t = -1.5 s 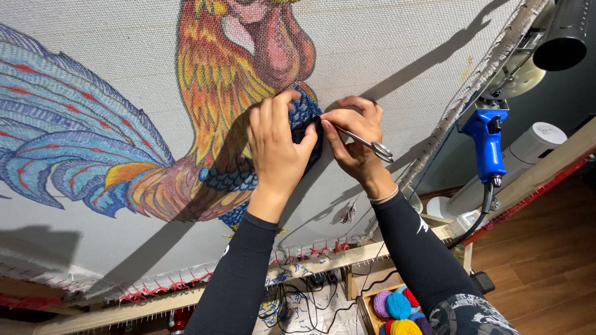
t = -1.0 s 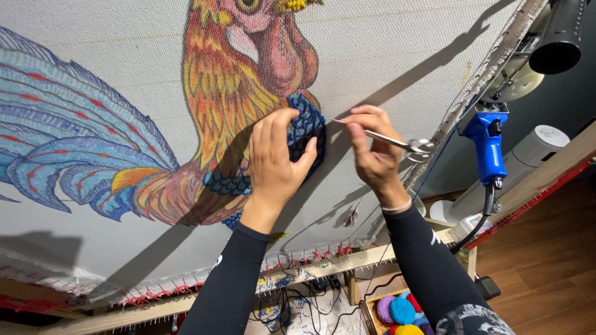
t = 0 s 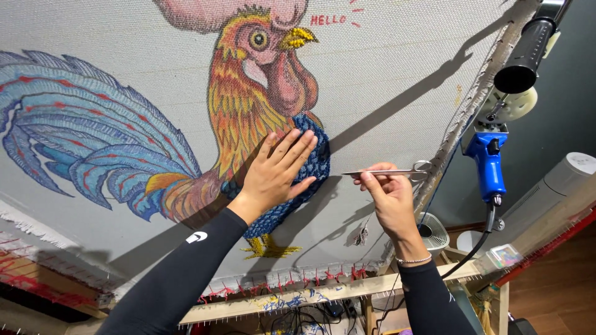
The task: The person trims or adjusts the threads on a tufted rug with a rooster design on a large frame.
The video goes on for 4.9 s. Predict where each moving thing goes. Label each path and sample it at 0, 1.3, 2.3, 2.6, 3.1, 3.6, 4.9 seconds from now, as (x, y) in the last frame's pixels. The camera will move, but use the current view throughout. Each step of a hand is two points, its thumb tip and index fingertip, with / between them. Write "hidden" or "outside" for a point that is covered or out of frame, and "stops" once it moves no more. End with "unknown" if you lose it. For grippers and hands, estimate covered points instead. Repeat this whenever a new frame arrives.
small silver scissors: (391, 172) (537, 155) (424, 147) (359, 180) (358, 177) (367, 164) (352, 146)
left hand: (314, 175)/(314, 137) (295, 226)/(293, 197) (290, 188)/(275, 156) (304, 197)/(296, 171) (323, 186)/(321, 179) (321, 144)/(288, 107) (314, 120)/(272, 83)
right hand: (365, 175)/(365, 171) (491, 125)/(499, 143) (409, 138)/(400, 141) (340, 187)/(338, 183) (332, 187)/(329, 181) (341, 149)/(342, 141) (327, 131)/(327, 124)

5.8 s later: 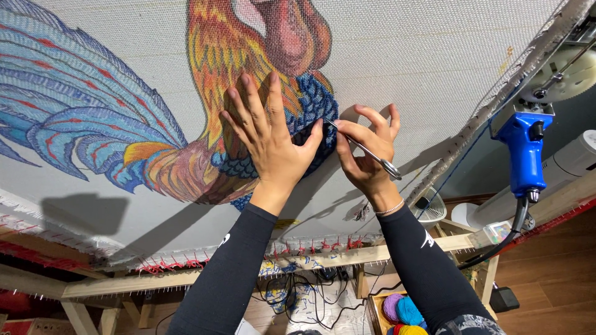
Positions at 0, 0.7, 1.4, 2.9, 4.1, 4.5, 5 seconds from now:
small silver scissors: (366, 152) (360, 154) (361, 151) (344, 157) (343, 155) (349, 154) (344, 152)
left hand: (321, 120)/(273, 76) (318, 127)/(274, 75) (319, 120)/(275, 75) (303, 127)/(268, 86) stops
right hand: (336, 134)/(336, 126) (333, 136)/(333, 130) (334, 132)/(334, 126) (315, 139)/(315, 130) (314, 134)/(315, 127) stops

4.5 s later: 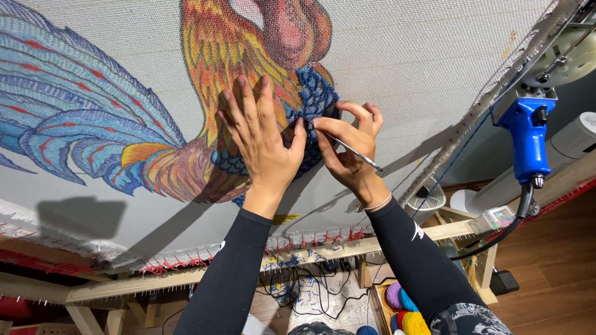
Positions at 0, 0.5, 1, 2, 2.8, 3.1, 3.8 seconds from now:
small silver scissors: (350, 150) (344, 148) (331, 147) (344, 147) (336, 147) (346, 147) (346, 147)
right hand: (315, 132)/(316, 125) (313, 129)/(313, 122) (305, 129)/(305, 117) (313, 129)/(313, 123) (309, 127)/(310, 118) (314, 130)/(314, 123) (313, 130)/(313, 124)

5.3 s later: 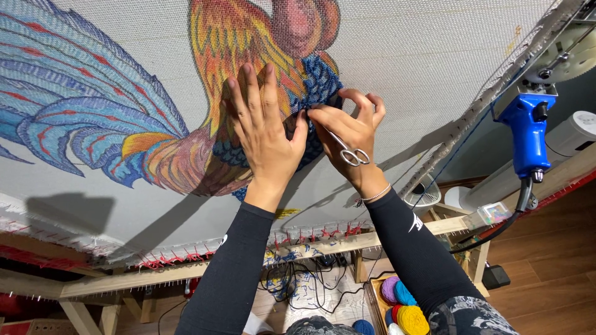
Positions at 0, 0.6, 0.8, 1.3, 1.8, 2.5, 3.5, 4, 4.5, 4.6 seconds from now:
small silver scissors: (340, 142) (347, 141) (347, 141) (349, 142) (344, 141) (345, 141) (346, 141) (350, 141) (363, 144) (366, 147)
left hand: (300, 114)/(267, 69) (302, 111)/(266, 69) (302, 111)/(266, 70) (302, 112)/(265, 71) (301, 113)/(264, 71) (301, 112)/(264, 70) (302, 113)/(264, 70) (304, 114)/(265, 68) (315, 123)/(267, 70) (318, 125)/(269, 71)
right hand: (312, 121)/(311, 111) (314, 124)/(315, 116) (314, 125)/(314, 116) (315, 124)/(315, 117) (314, 121)/(314, 113) (314, 124)/(315, 116) (316, 125)/(316, 117) (317, 124)/(318, 116) (332, 128)/(334, 122) (335, 131)/(337, 124)

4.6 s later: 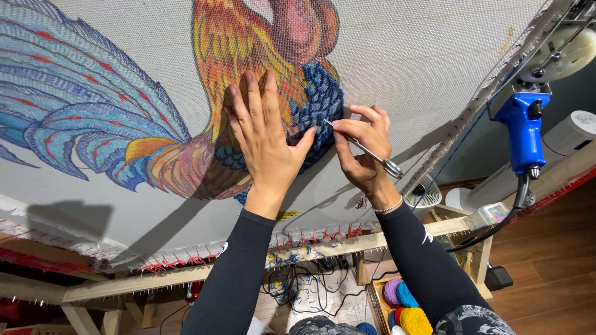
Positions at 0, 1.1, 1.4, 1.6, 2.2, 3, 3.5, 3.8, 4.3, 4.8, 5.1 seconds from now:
small silver scissors: (364, 149) (352, 150) (351, 147) (351, 148) (349, 145) (358, 144) (352, 140) (356, 141) (353, 139) (360, 141) (358, 137)
left hand: (317, 127)/(268, 75) (309, 122)/(257, 84) (309, 119)/(257, 82) (308, 117)/(256, 82) (308, 118)/(256, 81) (314, 114)/(255, 78) (314, 113)/(256, 77) (313, 113)/(253, 77) (312, 114)/(256, 77) (317, 118)/(256, 77) (319, 127)/(261, 86)
right hand: (334, 133)/(336, 126) (323, 134)/(322, 126) (321, 131)/(321, 123) (321, 131)/(321, 124) (321, 129)/(320, 122) (328, 127)/(329, 119) (324, 121)/(325, 114) (324, 124)/(325, 117) (325, 123)/(324, 116) (329, 125)/(329, 120) (325, 122)/(326, 116)

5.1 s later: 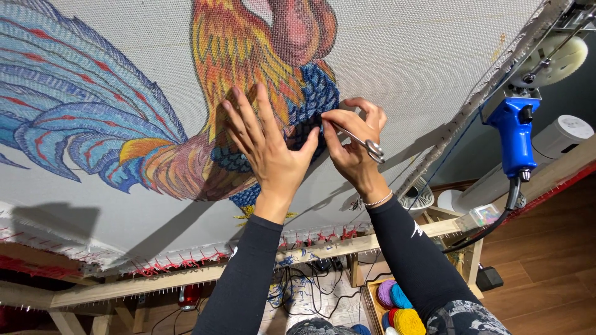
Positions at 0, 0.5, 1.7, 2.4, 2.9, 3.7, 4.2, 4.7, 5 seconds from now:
small silver scissors: (355, 139) (382, 147) (339, 166) (335, 168) (342, 168) (347, 169) (343, 176) stops
left hand: (316, 128)/(259, 86) (317, 138)/(263, 103) (298, 138)/(256, 112) (301, 136)/(259, 109) (303, 137)/(259, 109) (302, 134)/(260, 107) (306, 142)/(284, 133) stops
right hand: (323, 124)/(323, 117) (350, 129)/(351, 123) (312, 149)/(314, 142) (313, 146)/(312, 139) (316, 150)/(316, 144) (319, 147)/(320, 142) (320, 153)/(322, 148) (318, 151)/(322, 144) (316, 150)/(320, 142)

